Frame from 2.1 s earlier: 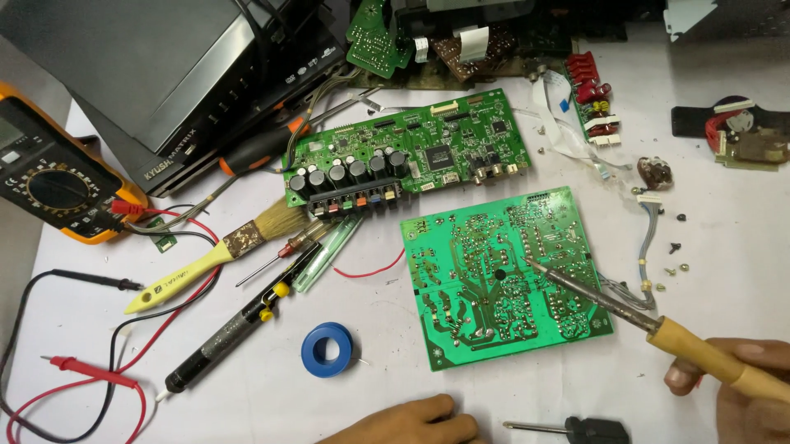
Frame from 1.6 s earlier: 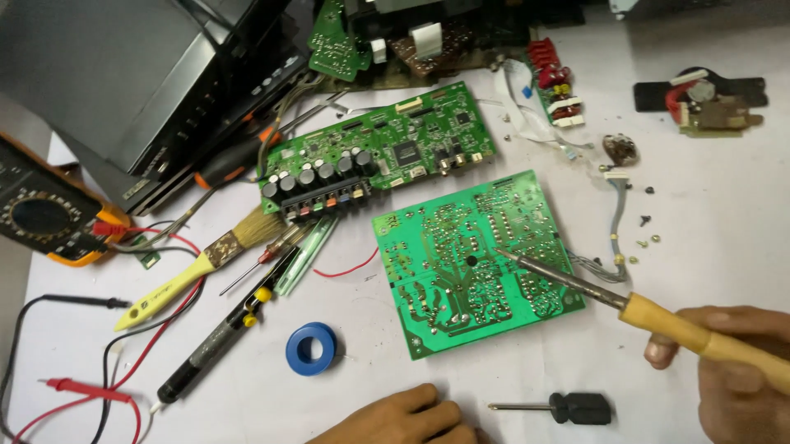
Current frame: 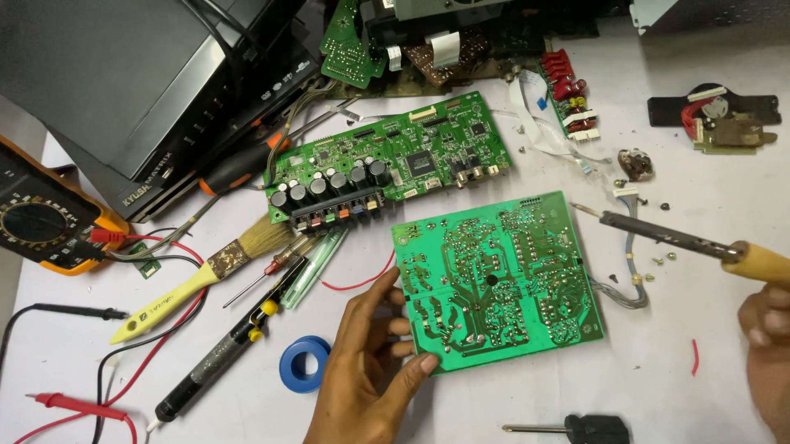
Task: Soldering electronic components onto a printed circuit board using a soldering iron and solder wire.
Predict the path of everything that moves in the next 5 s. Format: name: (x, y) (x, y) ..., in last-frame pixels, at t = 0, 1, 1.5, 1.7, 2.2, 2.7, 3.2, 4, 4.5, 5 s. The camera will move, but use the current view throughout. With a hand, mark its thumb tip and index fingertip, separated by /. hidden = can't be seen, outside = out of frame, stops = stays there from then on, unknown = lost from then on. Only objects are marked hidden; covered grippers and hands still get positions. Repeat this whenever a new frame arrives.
soldering iron with wooden handle: (731, 255) (717, 322) (753, 333) (760, 320) outside outside (784, 295) (765, 187) (770, 197) (786, 267)
square green circuit board with yellow transformer: (496, 281) (502, 300) (506, 300) (510, 306) (542, 365) (525, 390) (524, 392) (544, 396) (545, 397) (529, 362)
left hand: (435, 358)/(395, 272) (435, 364)/(396, 282) (434, 363)/(399, 281) (433, 365)/(401, 290) (422, 374)/(432, 364) (427, 367)/(412, 359) (440, 374)/(420, 353) (436, 375)/(435, 363) (436, 378)/(434, 365) (411, 354)/(432, 326)
right hand: (756, 317)/(785, 299) (769, 369)/(787, 367) (783, 367)/(779, 359) unknown

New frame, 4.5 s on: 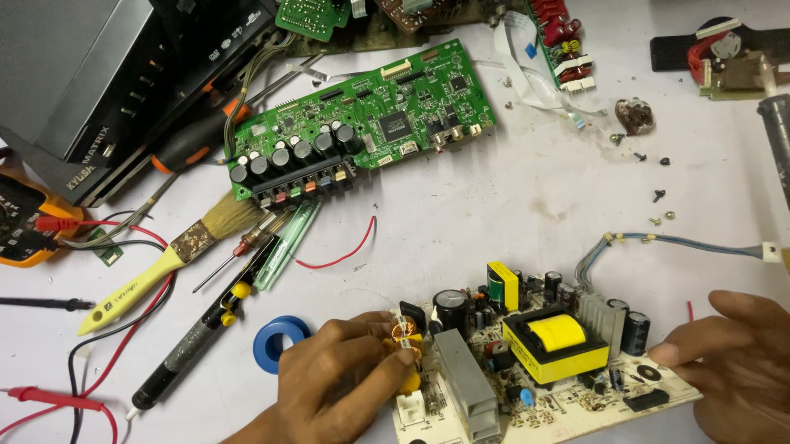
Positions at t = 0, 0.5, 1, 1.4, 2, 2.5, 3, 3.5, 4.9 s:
soldering iron with wooden handle: (780, 148) outside outside outside (785, 225) (781, 224) outside (787, 227) (737, 283)
square green circuit board with yellow transformer: (533, 368) (521, 336) (523, 337) (508, 292) (470, 244) (470, 245) (470, 246) (468, 242) (487, 273)
left hand: (408, 362)/(407, 349) (388, 335)/(406, 307) (377, 335)/(402, 309) (402, 332)/(391, 279) (409, 335)/(370, 237) (407, 334)/(371, 237) (407, 334)/(372, 235) (407, 331)/(375, 233) (415, 346)/(374, 225)
right hand: (703, 372)/(719, 296) (678, 347)/(762, 323) (672, 348)/(767, 348) (673, 337)/(762, 334) (689, 338)/(760, 328) (666, 337)/(750, 327) (654, 335)/(752, 327) (653, 337)/(748, 330) (726, 303)/(736, 342)

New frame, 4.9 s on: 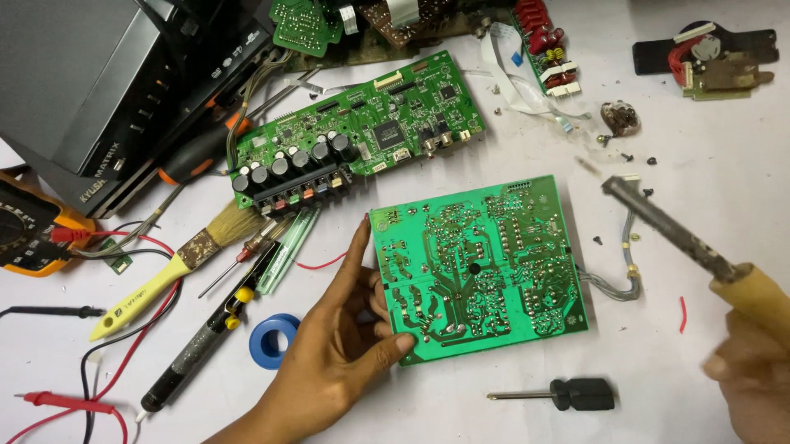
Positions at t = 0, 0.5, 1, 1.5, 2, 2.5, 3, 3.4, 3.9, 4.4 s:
soldering iron with wooden handle: (731, 276) (694, 259) (657, 274) (652, 274) (649, 273) (650, 271) (648, 271) (647, 271) (646, 271) (641, 274)
right hand: (722, 296)/(732, 335) (764, 311)/(765, 299) (778, 322)/(748, 282) (776, 310)/(747, 281) (757, 308)/(744, 282) (755, 307)/(743, 279) (755, 310)/(745, 279) (748, 306)/(742, 276) (754, 316)/(743, 274) (761, 302)/(737, 283)

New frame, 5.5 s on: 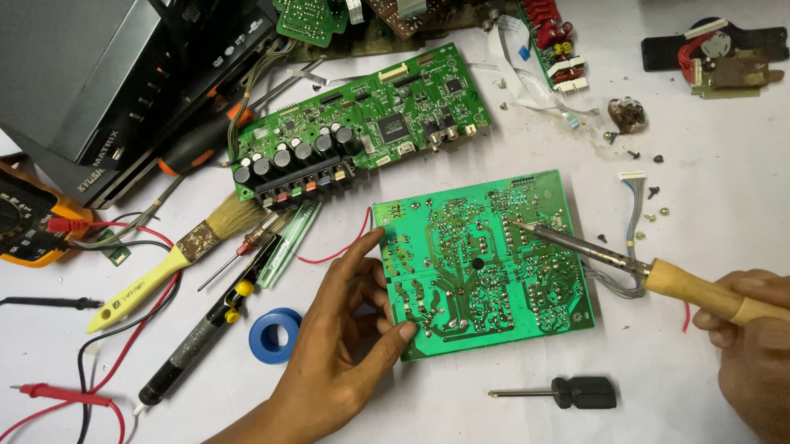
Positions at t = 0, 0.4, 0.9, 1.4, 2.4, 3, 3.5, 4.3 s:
soldering iron with wooden handle: (649, 273) (649, 274) (649, 275) (645, 275) (656, 271) (654, 276) (649, 277) (672, 273)
right hand: (748, 320)/(741, 286) (749, 322)/(747, 282) (756, 302)/(742, 284) (763, 320)/(742, 283) (768, 312)/(748, 279) (764, 319)/(748, 281) (758, 326)/(748, 284) (766, 308)/(753, 296)

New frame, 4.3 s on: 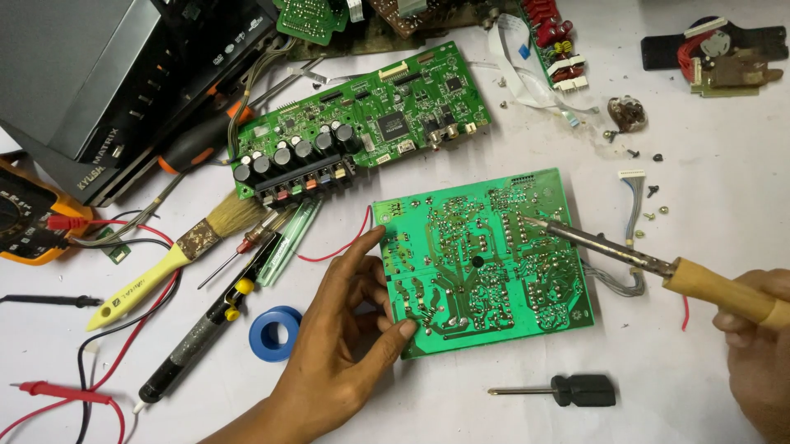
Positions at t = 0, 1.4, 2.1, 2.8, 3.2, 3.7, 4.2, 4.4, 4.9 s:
soldering iron with wooden handle: (671, 273) (655, 275) (652, 278) (656, 278) (653, 276) stops
right hand: (766, 307)/(752, 295) (775, 308)/(745, 284) (767, 318)/(745, 286) (780, 324)/(752, 290) (754, 319)/(736, 289) (757, 319)/(738, 285) (746, 319)/(745, 280) (779, 322)/(748, 285) (759, 317)/(743, 282)

